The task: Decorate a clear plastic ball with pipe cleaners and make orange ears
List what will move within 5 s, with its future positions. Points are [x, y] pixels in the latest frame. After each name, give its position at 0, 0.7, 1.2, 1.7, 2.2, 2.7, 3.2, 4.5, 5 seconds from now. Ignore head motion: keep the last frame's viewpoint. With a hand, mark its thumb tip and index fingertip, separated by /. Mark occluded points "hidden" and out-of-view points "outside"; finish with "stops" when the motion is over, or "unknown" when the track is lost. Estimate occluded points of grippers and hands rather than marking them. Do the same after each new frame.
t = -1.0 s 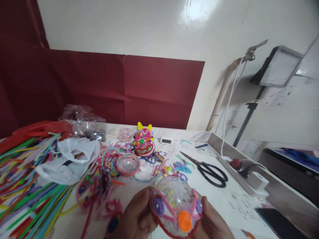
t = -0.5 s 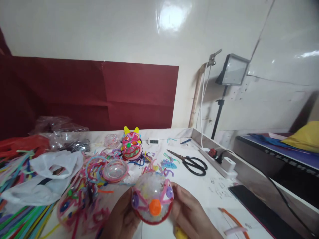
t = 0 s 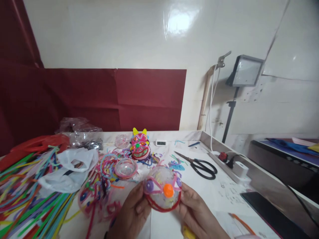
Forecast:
clear plastic ball with purple eyes and orange nose: [162, 189] [166, 188] [163, 181] [166, 184] [164, 189] [162, 190] [162, 192] hidden [163, 199]
left hand: [145, 187]/[145, 185] [150, 192]/[153, 188] [153, 188]/[154, 187] [153, 186]/[149, 176] [163, 198]/[148, 178] [163, 204]/[147, 179] [166, 206]/[149, 179] unknown
right hand: [178, 194]/[171, 180] [180, 194]/[175, 176] [179, 188]/[175, 179] [177, 191]/[179, 188] [176, 198]/[177, 193] [175, 196]/[175, 194] [177, 200]/[175, 196] [171, 172]/[170, 174] [179, 200]/[173, 197]

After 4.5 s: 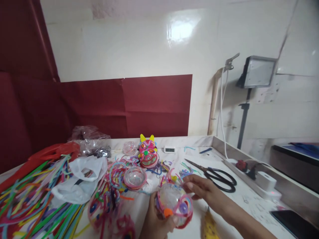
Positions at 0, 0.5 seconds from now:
right hand: [186, 183]/[183, 185] [198, 218]/[189, 212]

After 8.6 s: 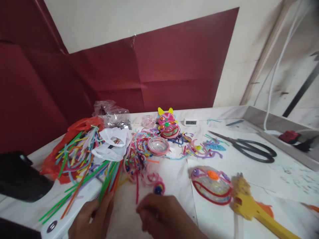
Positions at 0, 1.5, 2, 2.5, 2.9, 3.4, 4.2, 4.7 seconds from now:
orange pipe cleaner: hidden [154, 193] [173, 197] [231, 192] [230, 162] [229, 130] [219, 137] [212, 134]
left hand: [106, 200]/[109, 195] [110, 194]/[122, 183] unknown
right hand: [146, 216]/[138, 219] outside [246, 213]/[235, 200] unknown

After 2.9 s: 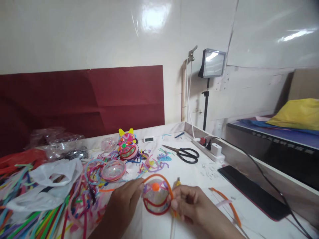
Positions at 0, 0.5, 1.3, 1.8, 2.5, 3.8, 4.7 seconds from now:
orange pipe cleaner: [157, 175] [156, 149] [155, 155] [150, 153] [154, 157] [153, 159] [153, 163]
left hand: [142, 185]/[146, 181] [145, 162]/[150, 158] [146, 163]/[151, 158] [143, 163]/[149, 152] [147, 167]/[152, 156] [149, 164]/[151, 174] [146, 171]/[156, 161]
right hand: [169, 202]/[173, 206] [159, 167]/[161, 170] [158, 165]/[158, 172] [155, 165]/[154, 171] [159, 166]/[158, 167] [157, 165]/[156, 172] [155, 168]/[154, 170]

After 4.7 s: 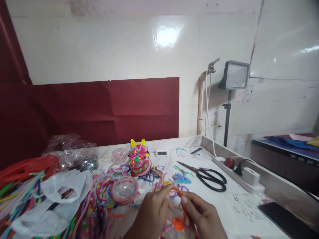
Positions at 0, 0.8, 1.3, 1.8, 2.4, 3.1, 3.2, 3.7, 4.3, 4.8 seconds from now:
orange pipe cleaner: [174, 189] [170, 188] [165, 185] [165, 186] [167, 190] [169, 190] [169, 190] [173, 195] [170, 189] [161, 177]
left hand: [167, 198]/[177, 185] [165, 192]/[174, 186] [159, 184]/[166, 185] [160, 183]/[164, 189] [160, 188]/[167, 194] [161, 188]/[167, 192] [161, 188]/[168, 192] [165, 196]/[171, 200] [161, 191]/[169, 194] [153, 180]/[159, 180]
right hand: [180, 197]/[176, 197] [175, 195]/[171, 201] [164, 187]/[166, 194] [165, 187]/[166, 195] [168, 186]/[169, 194] [170, 186]/[170, 194] [170, 186]/[170, 194] [172, 185]/[172, 195] [170, 187]/[170, 194] [159, 187]/[164, 192]

